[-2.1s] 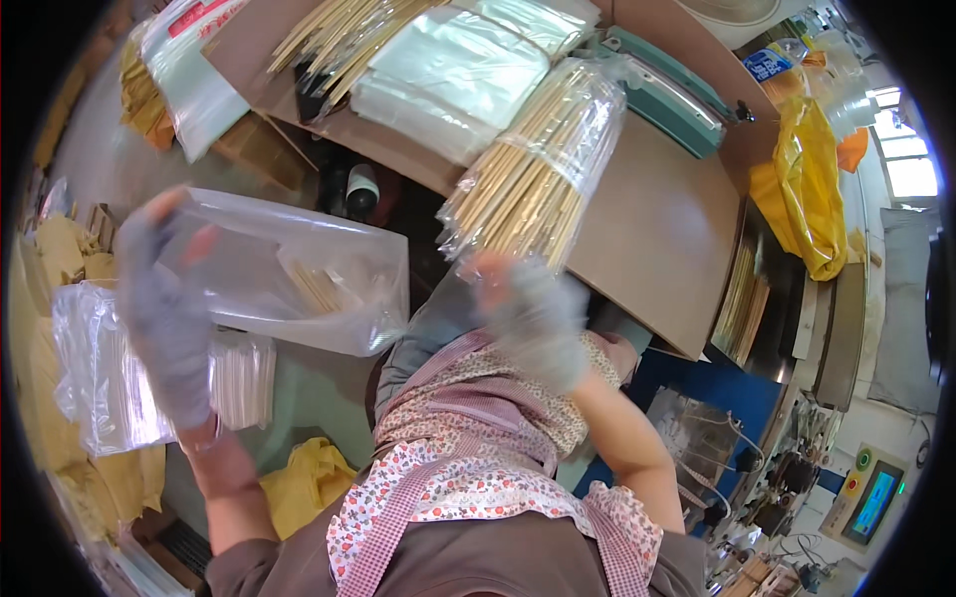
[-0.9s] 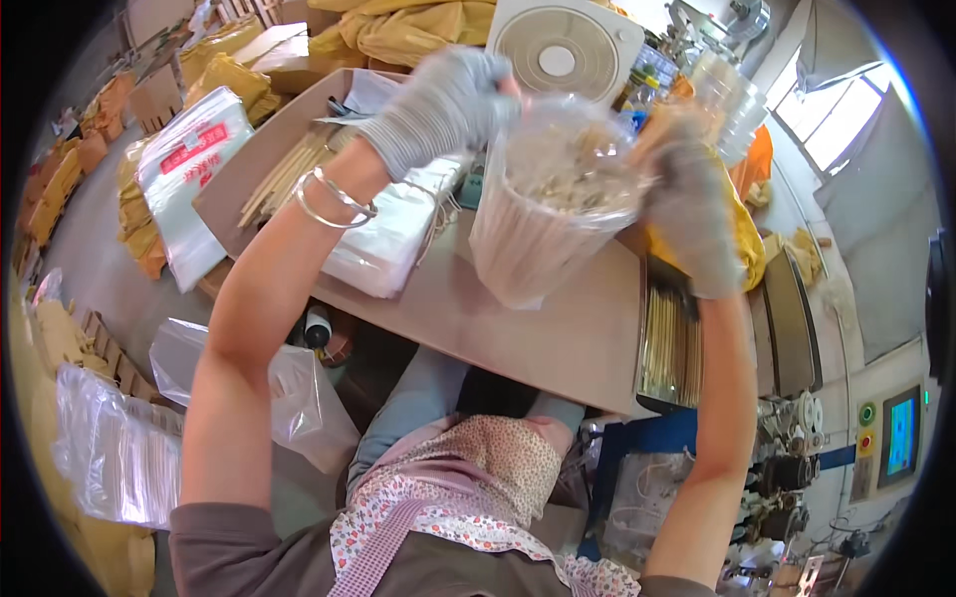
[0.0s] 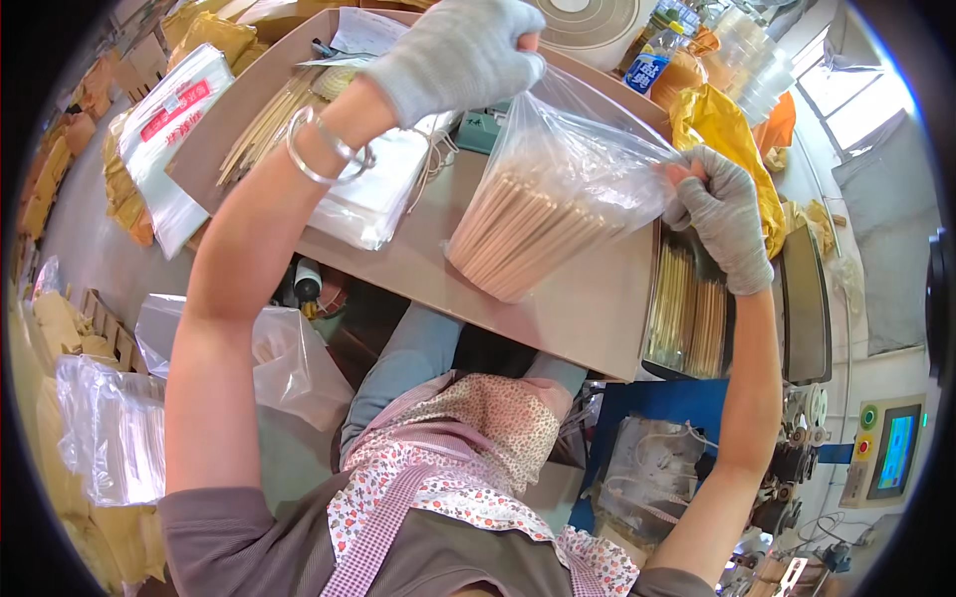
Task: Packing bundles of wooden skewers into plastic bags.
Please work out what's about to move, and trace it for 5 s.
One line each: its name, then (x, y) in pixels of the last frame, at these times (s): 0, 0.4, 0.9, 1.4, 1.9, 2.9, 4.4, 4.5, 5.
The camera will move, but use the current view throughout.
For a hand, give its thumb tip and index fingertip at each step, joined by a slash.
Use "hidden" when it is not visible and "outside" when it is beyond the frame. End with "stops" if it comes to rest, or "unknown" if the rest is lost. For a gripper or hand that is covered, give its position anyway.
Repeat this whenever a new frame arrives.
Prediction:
clear bag filled with wooden skewers: (553, 201) (547, 192) (544, 215) (530, 217) (507, 260) (312, 373) hidden hidden hidden
teal heat sealer: (481, 131) (481, 131) (527, 97) (528, 127) (532, 136) stops
large translucent plastic sack: (276, 358) (276, 358) (276, 358) (276, 358) (276, 358) (215, 381) (182, 334) (194, 329) (203, 309)
bundle of wrapped wooden skewers: hidden hidden hidden hidden hidden hidden (703, 316) (692, 313) (653, 286)
left hand: (534, 73)/(515, 66) (541, 203)/(527, 157) (548, 186)/(546, 185) (529, 184)/(528, 190) (512, 231)/(505, 231) (137, 360)/(138, 351) (105, 239)/(101, 241) (127, 197)/(121, 190) (635, 219)/(588, 197)
right hand: (668, 174)/(681, 188) (654, 113)/(658, 125) (611, 70)/(610, 62) (630, 134)/(623, 137) (548, 238)/(532, 237) (329, 385)/(313, 362) (649, 245)/(665, 246) (682, 287)/(710, 299) (663, 265)/(660, 278)

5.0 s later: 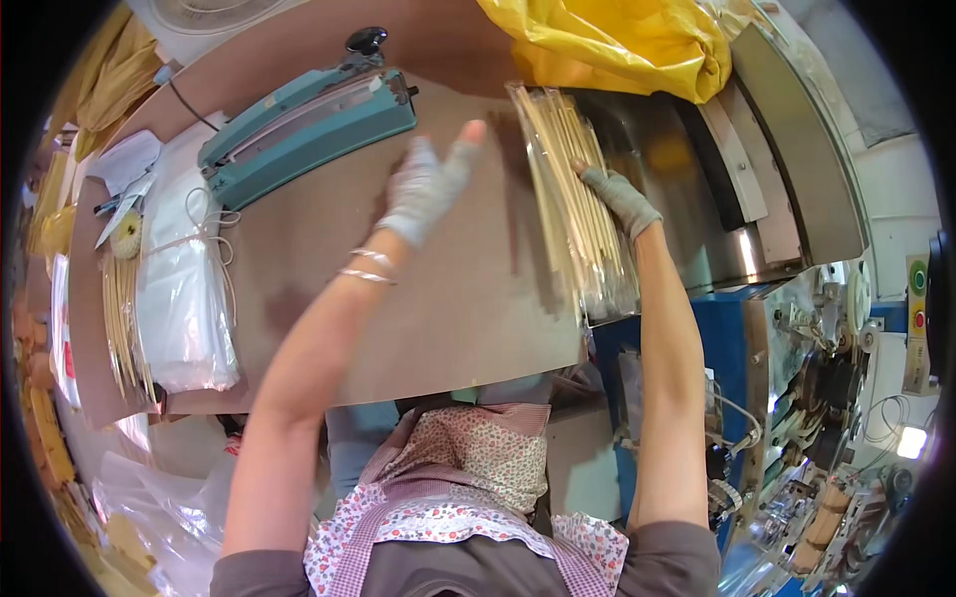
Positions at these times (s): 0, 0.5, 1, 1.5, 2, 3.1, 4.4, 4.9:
bundle of wrapped wooden skewers: (575, 201) (396, 279) (300, 421) (295, 370) (403, 527) (408, 529) (408, 542) (367, 500)
small clear plastic bag: hidden hidden hidden hidden hidden hidden (301, 310) (258, 356)
left hand: (483, 143)/(421, 143) (378, 227)/(352, 213) (399, 372)/(306, 251) (385, 394)/(277, 223) (437, 502)/(379, 407) (193, 326)/(188, 318) (340, 302)/(341, 296) (340, 417)/(334, 411)
right hand: (575, 167)/(587, 176) (387, 224)/(413, 207) (349, 360)/(354, 230) (329, 375)/(387, 188) (358, 468)/(352, 424) (408, 449)/(415, 428) (411, 467)/(402, 444) (342, 383)/(322, 361)

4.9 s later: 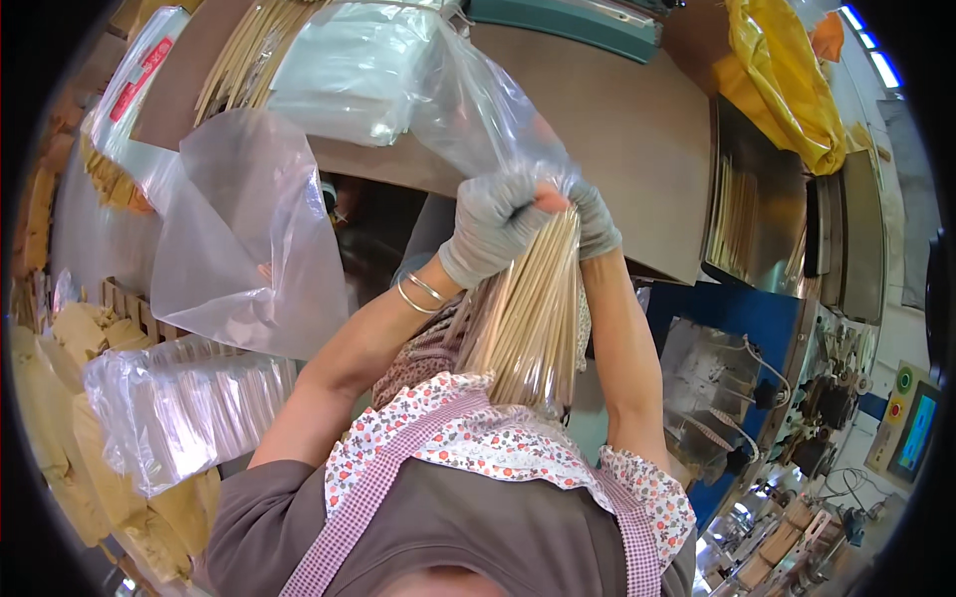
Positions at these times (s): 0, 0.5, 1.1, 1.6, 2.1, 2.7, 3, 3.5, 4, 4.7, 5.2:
teal heat sealer: (568, 21) (568, 21) (568, 21) (568, 21) (568, 21) (568, 21) (568, 21) (568, 21) (568, 21) (568, 21) outside
bundle of wrapped wooden skewers: (533, 298) (561, 190) (564, 131) (555, 134) (563, 119) (489, 136) (501, 277) (573, 109) (590, 53) (588, 89) (600, 100)
small clear plastic bag: (490, 116) (605, 120) (573, 77) (555, 79) (566, 66) (485, 77) (502, 253) (586, 78) (605, 25) (591, 67) (602, 90)
handful of wrapped wooden skewers: (735, 216) (735, 216) (742, 199) (611, 159) (624, 193) hidden hidden hidden hidden hidden hidden
left hand: (557, 204)/(550, 197) (531, 187)/(522, 189) (529, 134)/(530, 113) (548, 96)/(547, 102) (605, 141)/(608, 131) (438, 152)/(435, 148) (437, 377)/(437, 376) outside outside (594, 55)/(574, 31) (607, 61)/(604, 57)
right hand: (570, 180)/(530, 161) (595, 171)/(596, 174) (724, 212)/(754, 220) (654, 201)/(659, 160) (603, 197)/(645, 157) (543, 146)/(543, 129) (547, 363)/(536, 339) (781, 128)/(769, 130) (746, 53)/(740, 33) outside outside

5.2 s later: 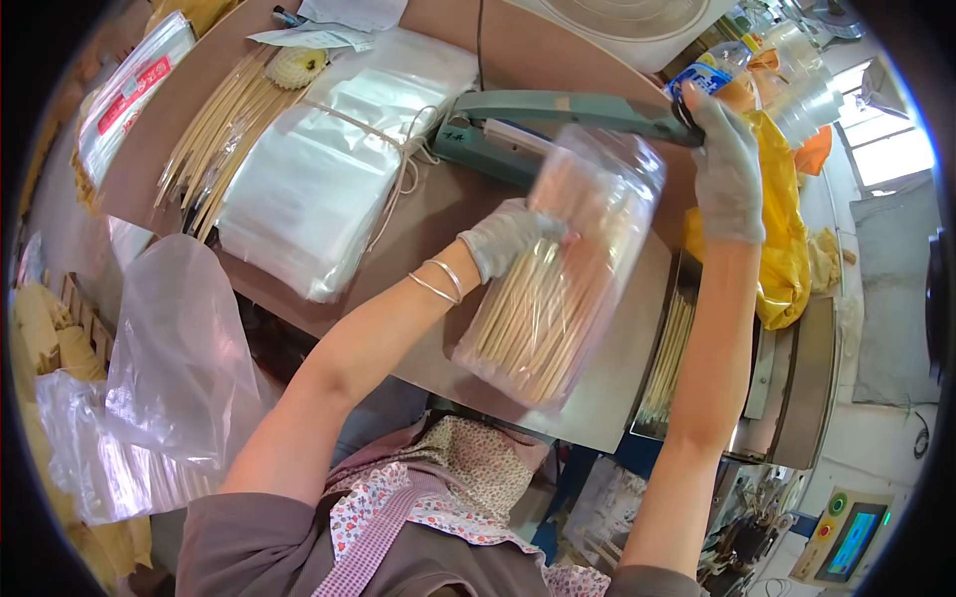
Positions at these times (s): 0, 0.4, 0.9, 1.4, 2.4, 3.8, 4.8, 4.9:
teal heat sealer: (538, 131) (549, 140) (546, 153) stops
large translucent plastic sack: (176, 355) (176, 355) (176, 355) (176, 355) (154, 468) hidden (173, 405) (173, 405)
bundle of wrapped wooden skewers: (556, 276) (538, 262) (506, 292) (323, 324) (210, 402) hidden hidden hidden
small clear plastic bag: (560, 266) (540, 257) (511, 274) (323, 324) (210, 402) hidden hidden hidden
bundle of wrapped wooden skewers: (668, 358) (668, 358) (668, 358) (668, 358) hidden (670, 335) (577, 333) (560, 325)
left hand: (573, 236)/(573, 222) (543, 208)/(541, 209) (514, 246)/(518, 238) (169, 293)/(125, 260) (93, 456)/(97, 445) (508, 255)/(488, 213) (576, 276)/(527, 219) (600, 279)/(538, 227)
right hand: (700, 102)/(689, 105) (664, 164)/(651, 166) (572, 277)/(554, 264) (413, 460)/(400, 306) (240, 416)/(236, 403) (660, 330)/(672, 333) (645, 322)/(653, 320) (618, 297)/(632, 298)

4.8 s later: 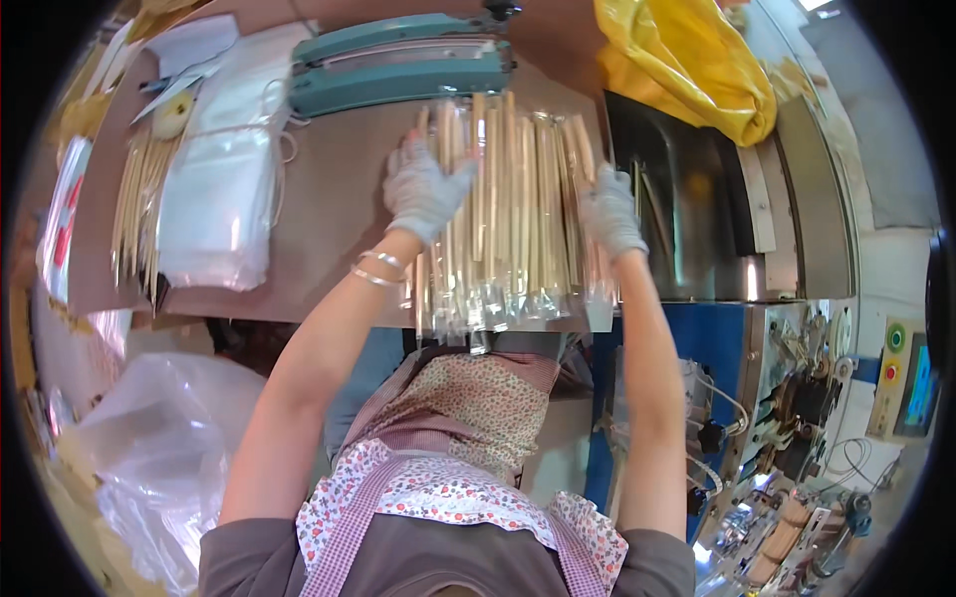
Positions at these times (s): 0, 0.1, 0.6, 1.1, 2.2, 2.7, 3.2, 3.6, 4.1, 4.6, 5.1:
bundle of wrapped wooden skewers: (505, 216) (470, 218) (226, 340) (252, 436) (372, 493) (345, 493) (354, 451) (414, 397) (408, 215) (458, 211) (421, 226)
small clear plastic bag: hidden hidden hidden hidden (244, 232) (340, 217) (306, 245) (415, 233) (372, 149) (444, 149) (437, 142)
handful of wrapped wooden skewers: hidden hidden (649, 237) (649, 237) (649, 237) (649, 237) (649, 237) (649, 237) (664, 205) (629, 184) (498, 244)
left hand: (481, 161)/(412, 132) (502, 151)/(425, 134) (479, 265)/(390, 111) (465, 331)/(411, 150) (265, 200)/(269, 197) (397, 245)/(403, 244) (378, 343)/(370, 338) (420, 335)/(404, 317) (370, 213)/(346, 169) (424, 203)/(413, 169) (456, 178)/(443, 190)
right hand: (589, 181)/(601, 177) (541, 165)/(562, 161) (445, 216)/(490, 108) (379, 305)/(542, 135) (461, 341)/(461, 314) (412, 350)/(407, 319) (376, 312)/(367, 266) (426, 315)/(430, 301) (640, 239)/(694, 216) (630, 231)/(639, 215) (556, 297)/(564, 240)

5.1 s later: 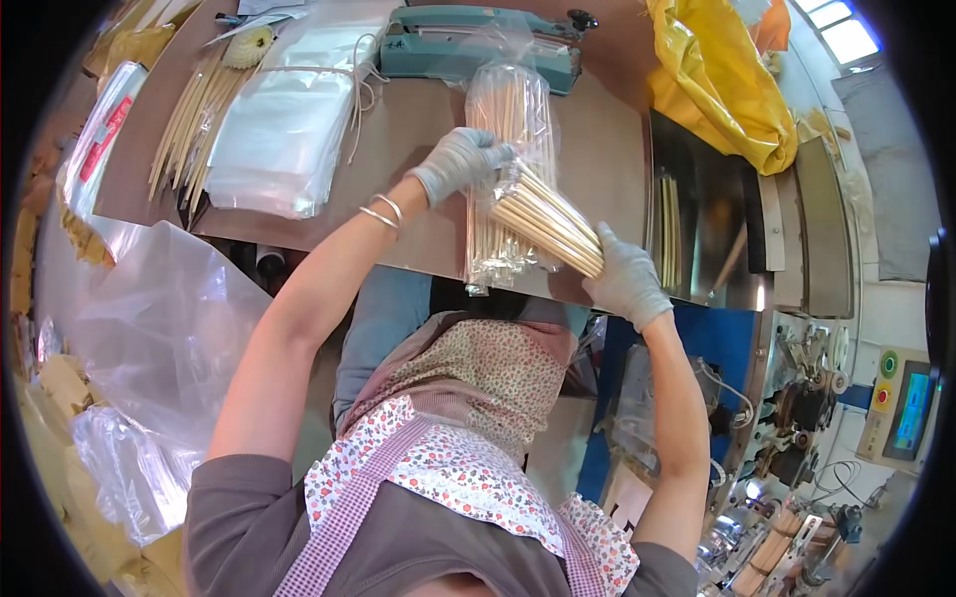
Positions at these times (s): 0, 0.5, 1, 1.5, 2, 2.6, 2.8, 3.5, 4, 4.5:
bundle of wrapped wooden skewers: (508, 172) (490, 181) (456, 193) (479, 166) (499, 179) (512, 184) (511, 179) (451, 192) (450, 325) (503, 131)
small clear plastic bag: (509, 119) (482, 112) (457, 137) (482, 125) (509, 130) (508, 124) (508, 119) (450, 130) (450, 309) (507, 73)
handful of wrapped wooden skewers: (547, 219) (522, 238) hidden hidden hidden hidden hidden hidden hidden hidden
handful of wrapped wooden skewers: (668, 231) (668, 231) (659, 212) (674, 231) (682, 218) (674, 176) (530, 223) hidden hidden hidden
left hand: (522, 153)/(506, 163) (516, 174)/(500, 147) (439, 202)/(441, 148) (446, 146)/(448, 123) (461, 166)/(470, 151) (504, 176)/(507, 164) (508, 149)/(510, 149) (395, 210)/(392, 199) (407, 427)/(408, 418) outside
right hand: (592, 275)/(604, 227) (488, 216)/(541, 165) (643, 247)/(657, 241) (641, 239)/(657, 237) (670, 245)/(713, 244) (639, 234)/(656, 207) (578, 268)/(589, 219) (504, 211)/(512, 194) (511, 416)/(496, 395) (752, 37)/outside

